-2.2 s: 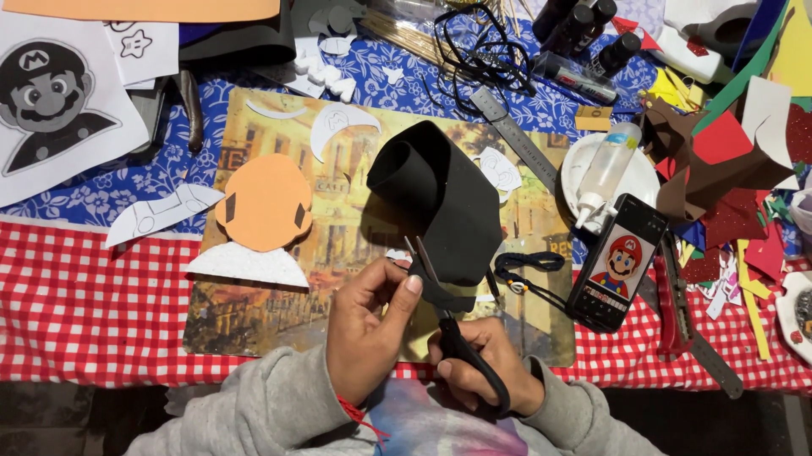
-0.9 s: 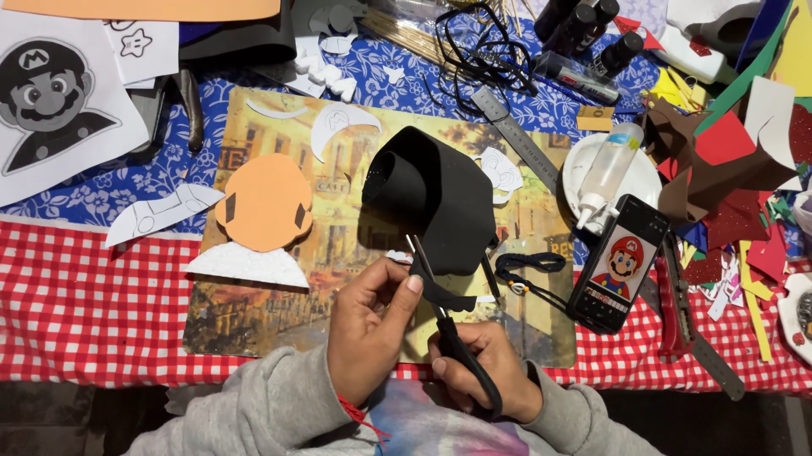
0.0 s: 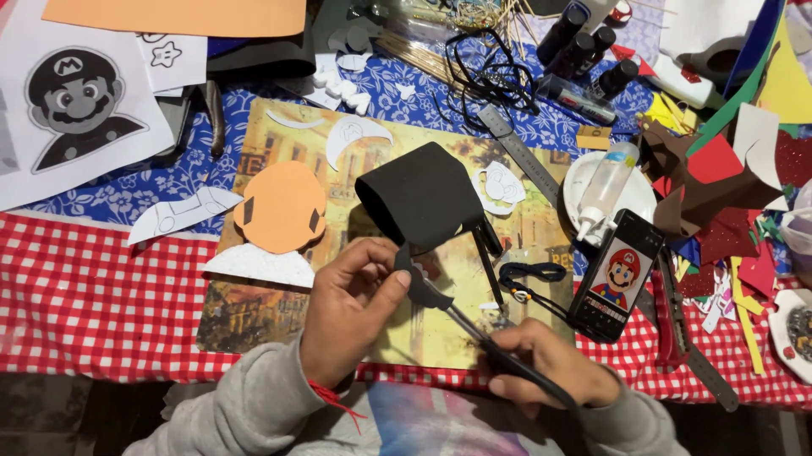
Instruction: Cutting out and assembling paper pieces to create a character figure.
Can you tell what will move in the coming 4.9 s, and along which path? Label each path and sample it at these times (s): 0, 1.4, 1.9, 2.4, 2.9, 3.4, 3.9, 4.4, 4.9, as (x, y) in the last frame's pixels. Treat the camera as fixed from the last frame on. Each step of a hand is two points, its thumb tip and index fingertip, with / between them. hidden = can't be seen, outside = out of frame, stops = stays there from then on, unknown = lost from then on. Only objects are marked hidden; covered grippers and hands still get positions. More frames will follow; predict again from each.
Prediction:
black-handled scissors: (488, 345) (449, 306) (444, 298) (444, 296) (444, 296) (443, 294) (445, 301) (449, 305) (453, 311)
black foam mustache cutout: (419, 284) (401, 271) (408, 270) (408, 270) (410, 270) (410, 270) (410, 268) (414, 269) (415, 273)
left hand: (406, 278)/(402, 274) (395, 266)/(389, 268) (404, 268)/(399, 268) stops
right hand: (495, 385)/(493, 378) (454, 354)/(436, 331) (453, 342)/(426, 328) (456, 344)/(426, 327) (456, 344)/(424, 325) (454, 343)/(424, 325) (456, 346)/(430, 327) (458, 350)/(436, 335) (461, 358)/(442, 337)

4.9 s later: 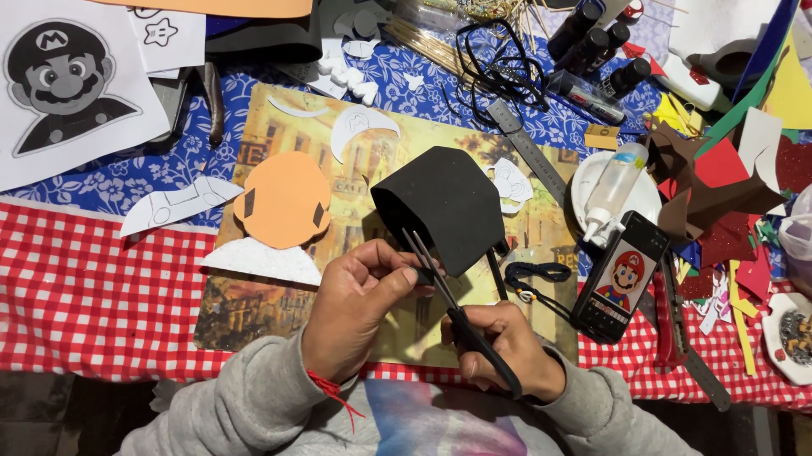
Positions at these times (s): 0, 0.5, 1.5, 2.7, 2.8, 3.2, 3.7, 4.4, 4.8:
black-handled scissors: (458, 314) (462, 317) (532, 260) (527, 270) (504, 290) (459, 321) (458, 310) (459, 319) (458, 322)
black foam mustache cutout: (422, 276) (424, 279) (433, 284) (433, 271) (423, 267) (437, 267) (435, 269) (430, 268) (425, 265)
left hand: (409, 274)/(408, 272) (412, 278)/(415, 272) (428, 283)/(428, 269) (432, 289)/(432, 283) (423, 282)/(420, 285) (435, 282)/(431, 288) (440, 283)/(433, 289) (434, 283)/(430, 284) (433, 285)/(432, 280)
right hand: (468, 364)/(446, 339) (461, 370)/(455, 347) (476, 290)/(485, 265) (475, 301)/(483, 275) (477, 314)/(475, 299) (467, 379)/(426, 335) (466, 363)/(426, 321) (470, 370)/(436, 343) (468, 374)/(438, 347)

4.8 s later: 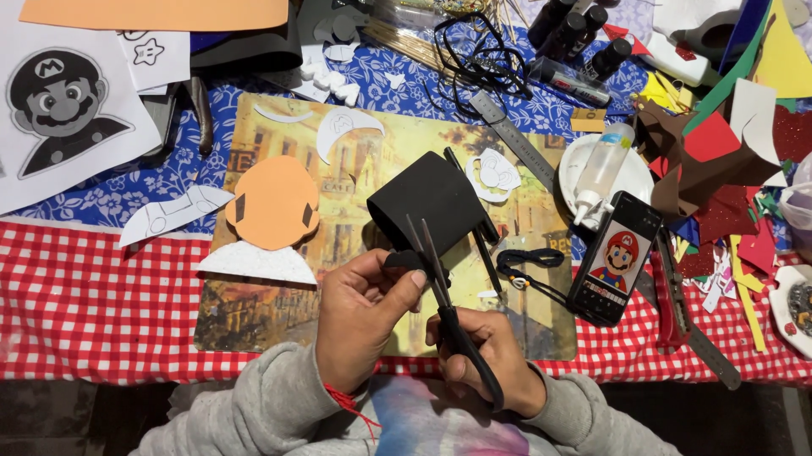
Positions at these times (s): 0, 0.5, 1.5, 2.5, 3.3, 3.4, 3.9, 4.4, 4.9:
black foam mustache cutout: (410, 260) (405, 257) (404, 257) (413, 263) (417, 267) (417, 267) (415, 269) (415, 272) (415, 281)
left hand: (419, 279)/(418, 274) (414, 277)/(414, 273) (411, 279)/(411, 275) (420, 284)/(418, 285) (419, 283)/(415, 284) (418, 283)/(414, 284) (414, 280)/(411, 283) (410, 277)/(406, 282) (405, 271)/(402, 279)
right hand: (456, 364)/(432, 342) (453, 370)/(433, 349) (453, 377)/(436, 356) (455, 375)/(438, 359) (463, 377)/(443, 362) (464, 376)/(443, 361) (467, 373)/(449, 365) stops

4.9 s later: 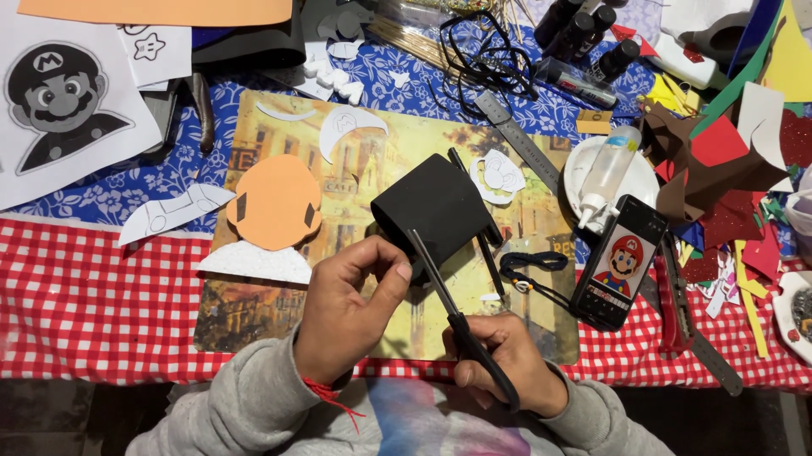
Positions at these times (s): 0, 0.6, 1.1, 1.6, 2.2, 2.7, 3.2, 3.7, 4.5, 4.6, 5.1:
black-handled scissors: (458, 323) (509, 289) (558, 264) (550, 266) (538, 268) (518, 265) (504, 254) (503, 263) (496, 259) stops
black foam mustache cutout: (417, 280) (417, 291) (417, 291) (417, 291) (399, 273) (383, 257) (373, 283) (393, 291) (416, 291) (416, 290) (411, 287)
small black foam piece: (416, 272) (362, 211) hidden hidden (358, 131) stops
left hand: (407, 270)/(404, 277) (349, 219)/(351, 215) (359, 117)/(360, 113) (380, 131)/(377, 126) (423, 303)/(422, 297) (366, 248)/(369, 246) (358, 300)/(350, 289) (377, 283)/(372, 286) (407, 287)/(400, 288) (406, 287)/(399, 288) (398, 283)/(390, 284)
right hand: (461, 373)/(457, 365) (496, 338)/(482, 326) (534, 295)/(529, 298) (526, 294)/(526, 286) (508, 295)/(513, 278) (489, 294)/(520, 281) (486, 290)/(539, 283) (486, 299)/(542, 277) (435, 299)/(443, 267) (447, 299)/(446, 268) (458, 321)/(456, 295)

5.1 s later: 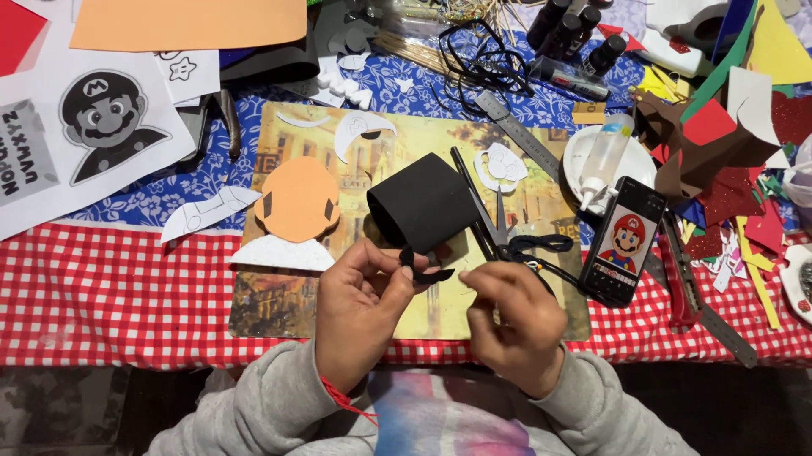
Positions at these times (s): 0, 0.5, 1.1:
black foam mustache cutout: (422, 274) (401, 249) (303, 224)
left hand: (411, 271)/(403, 272) (396, 302)/(379, 319) (352, 309)/(345, 305)
right hand: (468, 303)/(465, 278) (443, 239)/(441, 234) (322, 208)/(328, 202)

